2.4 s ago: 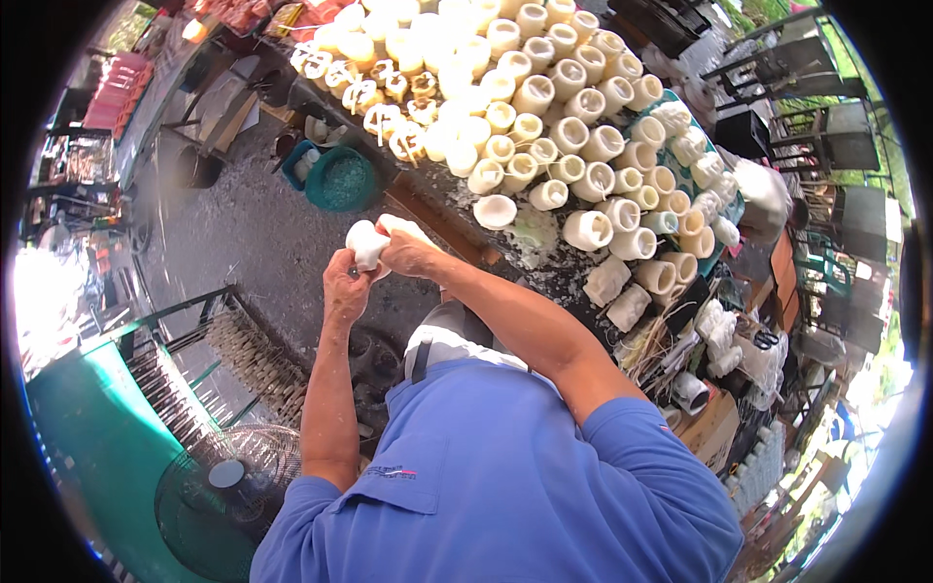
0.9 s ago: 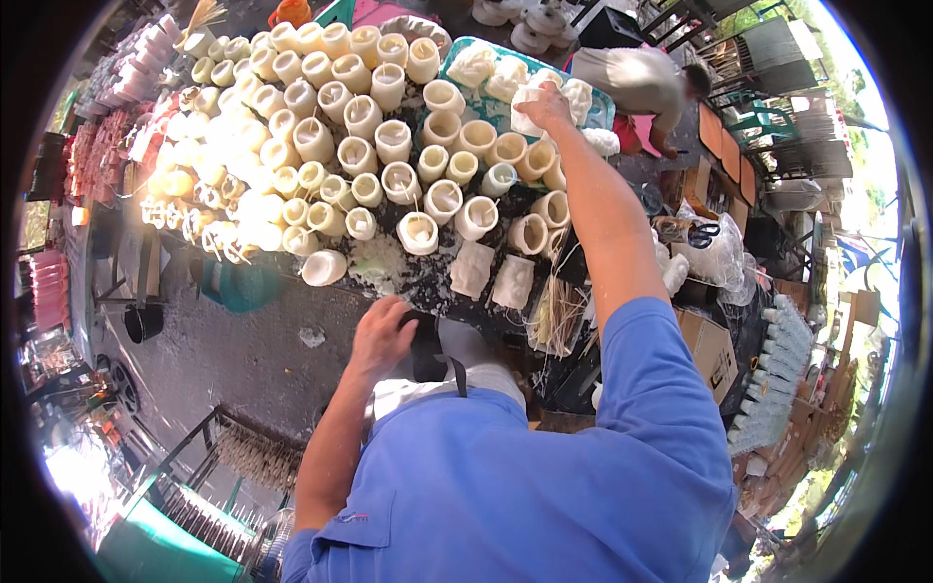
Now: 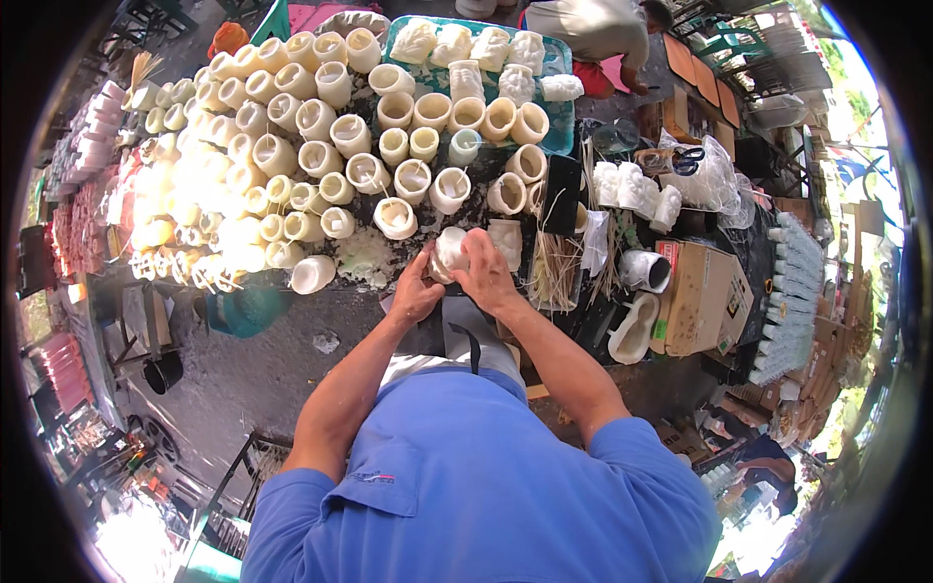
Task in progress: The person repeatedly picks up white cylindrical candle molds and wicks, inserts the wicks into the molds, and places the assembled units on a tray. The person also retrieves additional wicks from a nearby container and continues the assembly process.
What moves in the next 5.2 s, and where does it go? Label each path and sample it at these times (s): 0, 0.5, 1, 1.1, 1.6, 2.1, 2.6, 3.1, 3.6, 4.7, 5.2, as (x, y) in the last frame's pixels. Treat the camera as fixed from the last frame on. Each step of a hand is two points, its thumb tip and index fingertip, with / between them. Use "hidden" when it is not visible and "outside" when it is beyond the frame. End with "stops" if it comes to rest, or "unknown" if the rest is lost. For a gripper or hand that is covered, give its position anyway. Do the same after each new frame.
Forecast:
white rubber candle mold: (450, 252) (445, 262) (441, 261) (442, 262) (440, 265) (438, 283) (431, 275) (436, 271) (434, 275) (421, 283) (409, 283)
white figurine candle: hidden hidden hidden hidden (440, 259) (440, 280) (432, 285) (428, 280) (433, 299) (458, 323) (660, 203)
left hand: (445, 277)/(430, 241) (433, 266)/(434, 245) (427, 259)/(424, 261) (422, 259)/(420, 263) (414, 258)/(414, 261) (423, 256)/(428, 263) (398, 248)/(408, 259) (402, 261)/(423, 250) (401, 256)/(420, 260) (389, 248)/(398, 262) (383, 260)/(395, 269)
right hand: (453, 275)/(463, 246) (458, 261)/(459, 260) (461, 262)/(458, 255) (463, 265)/(459, 264) (462, 267)/(454, 268) (447, 290)/(447, 292) (459, 270)/(444, 273) (462, 256)/(454, 257) (461, 274)/(446, 274) (463, 360)/(433, 310) (639, 206)/(678, 195)

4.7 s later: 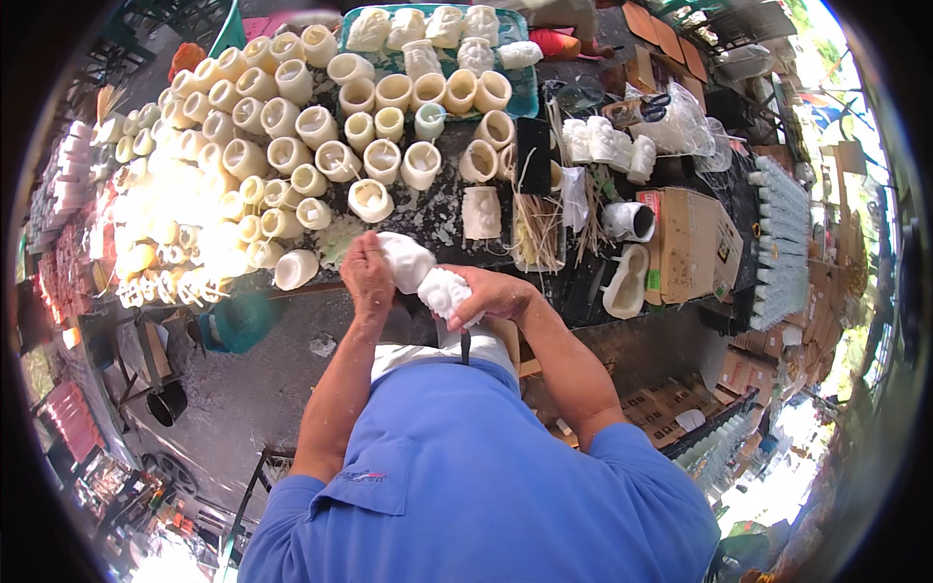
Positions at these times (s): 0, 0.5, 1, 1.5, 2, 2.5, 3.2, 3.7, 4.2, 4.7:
white rubber candle mold: (404, 261) (392, 265) (405, 275) (407, 273) (310, 329) (259, 406) (234, 341) (441, 42) stops
white figurine candle: (446, 294) (634, 153) (626, 138) stops
left hand: (368, 231)/(379, 245) (364, 245)/(377, 253) (376, 255)/(389, 264) (381, 247)/(397, 251) (315, 338)/(296, 318) (256, 405)/(253, 412) (235, 356)/(232, 340) (367, 297)/(359, 287) (418, 268)/(410, 259) (471, 244)/(456, 205)
right hand: (456, 330)/(420, 286) (612, 158)/(651, 143) (612, 134)/(636, 134) (421, 268)/(405, 243) (308, 317)/(310, 306) (281, 400)/(278, 383) (236, 356)/(219, 302) (441, 47)/(445, 21) (462, 232)/(462, 212) (480, 233)/(467, 204)

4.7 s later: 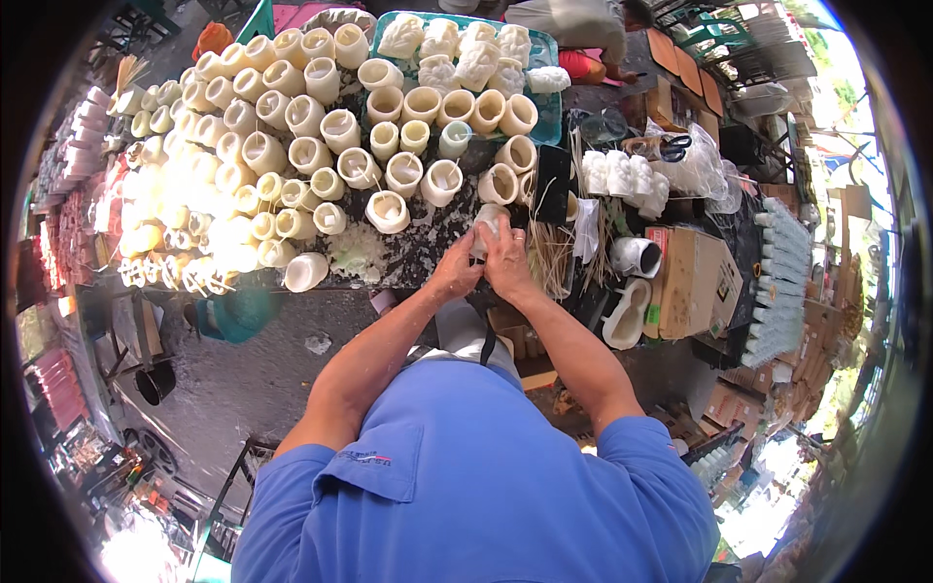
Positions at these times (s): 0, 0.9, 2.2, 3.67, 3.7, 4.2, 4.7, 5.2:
white rubber candle mold: (487, 229) (439, 255) (437, 259) (435, 267) (435, 268) (438, 267) (431, 271) (426, 281)
white figurine candle: hidden hidden (437, 258) (435, 276) (434, 277) (435, 291) (429, 307) (425, 321)
left hand: (481, 264)/(470, 223) (431, 256)/(428, 246) (412, 253)/(409, 254) (412, 255)/(408, 263) (411, 257)/(407, 263) (401, 252)/(422, 258) (401, 251)/(419, 254) (385, 239)/(410, 268)
right hand: (491, 254)/(481, 224) (454, 255)/(458, 246) (459, 250)/(457, 248) (456, 256)/(457, 258) (456, 259)/(457, 260) (466, 261)/(458, 257) (457, 299)/(449, 252) (464, 273)/(438, 270)

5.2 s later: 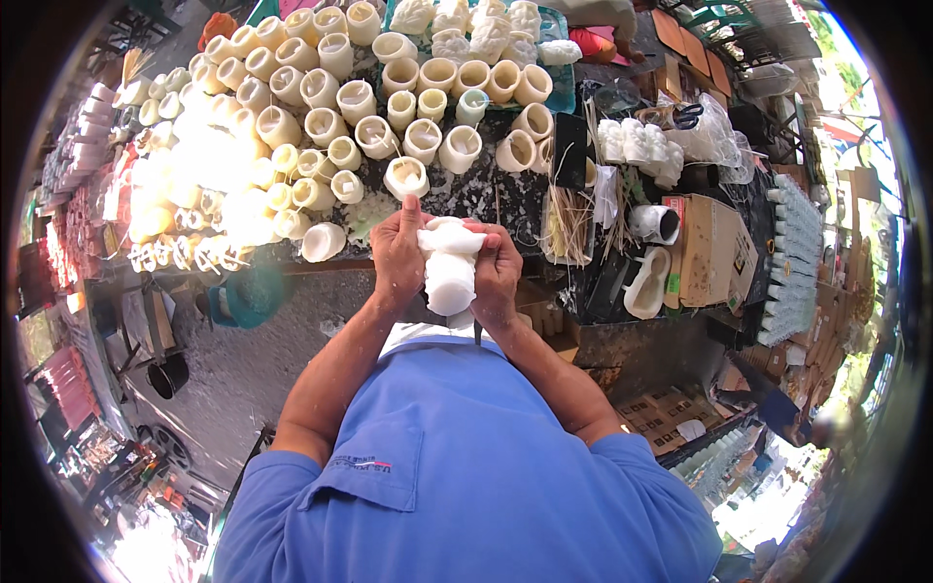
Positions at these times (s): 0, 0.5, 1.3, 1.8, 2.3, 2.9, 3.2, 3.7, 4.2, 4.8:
white rubber candle mold: (450, 239) (464, 223) (463, 239) (479, 235) (459, 210) (386, 208) (392, 227) (399, 235) (458, 238) (455, 248)
white figurine candle: (449, 283) (455, 250) (480, 282) (491, 291) (476, 244) (512, 212) (647, 180) (637, 185) stops
left hand: (407, 199)/(433, 229) (428, 220)/(440, 206) (437, 195)/(450, 212) (457, 218)/(474, 238) (473, 212)/(445, 222) (377, 185)/(379, 196) (396, 219)/(385, 223) (395, 232)/(386, 234) (428, 219)/(441, 209) (455, 243)/(438, 239)
right hand: (488, 232)/(461, 231) (495, 209)/(477, 214) (500, 214)/(482, 219) (505, 215)/(487, 221) (472, 285)/(480, 209) (509, 226)/(493, 192) (633, 187)/(661, 169) (641, 185)/(644, 172) (504, 221)/(490, 199) (455, 239)/(471, 231)

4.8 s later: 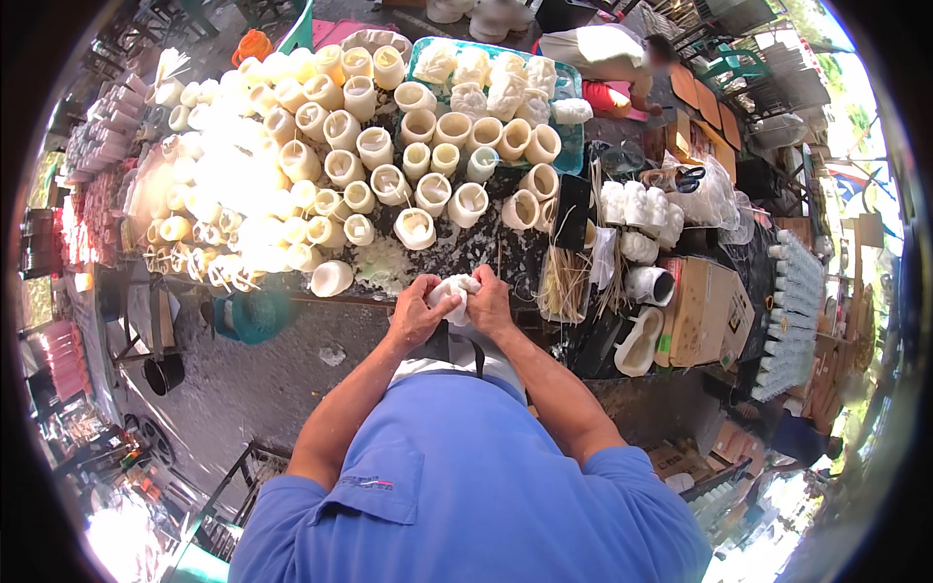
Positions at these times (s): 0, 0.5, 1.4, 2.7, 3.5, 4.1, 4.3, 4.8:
white rubber candle mold: (455, 297) (452, 286) (482, 298) hidden hidden hidden hidden hidden
cream wax-filled candle mold: hidden hidden hidden hidden (221, 314) (232, 310) (223, 315) (227, 346)
left hand: (455, 294)/(439, 288) (443, 283)/(442, 269) (466, 315)/(474, 295) (272, 394)/(270, 396) (282, 327)/(283, 326) (238, 337)/(237, 338) (225, 321)/(235, 317) (230, 345)/(234, 339)
right hand: (456, 289)/(472, 282) (454, 302)/(462, 283) (473, 286)/(477, 269) (377, 136)/(383, 117) (241, 322)/(237, 311) (240, 304)/(234, 300) (235, 311)/(226, 299) (238, 323)/(249, 306)

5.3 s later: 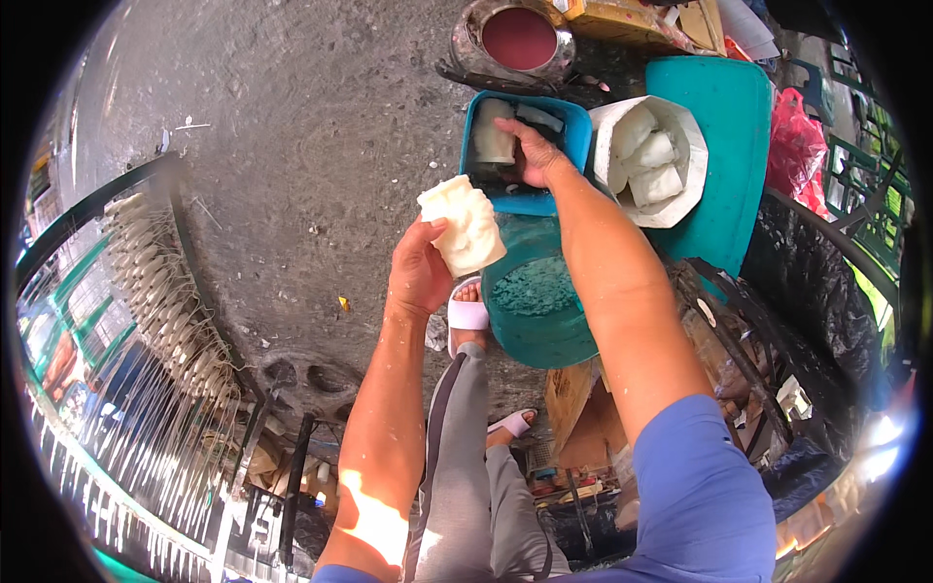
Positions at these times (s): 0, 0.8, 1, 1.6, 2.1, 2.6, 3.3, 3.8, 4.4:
cream wax-filled candle mold: (462, 224) (495, 211) (452, 198) (447, 224) (382, 323) (453, 566) outside outside outside
cream wax-filled candle mold: (493, 133) (515, 161) (501, 178) (489, 205) (424, 293) (502, 534) outside outside outside
cream wax-filled candle mold: hidden hidden hidden (518, 174) (550, 197) (578, 545) (612, 570) stops
left hand: (438, 218)/(457, 194) (468, 184)/(502, 171) (422, 178)/(461, 162) (409, 203)/(453, 185) (332, 301)/(378, 265) outside/(468, 521) outside outside outside/(615, 580)
right hand: (494, 122)/(486, 133) (514, 174)/(496, 143) (540, 138)/(507, 147) (495, 179)/(505, 146) (534, 212)/(574, 161) (598, 540)/(584, 529) (613, 570)/(620, 566) (613, 566)/(623, 573) outside/(595, 575)

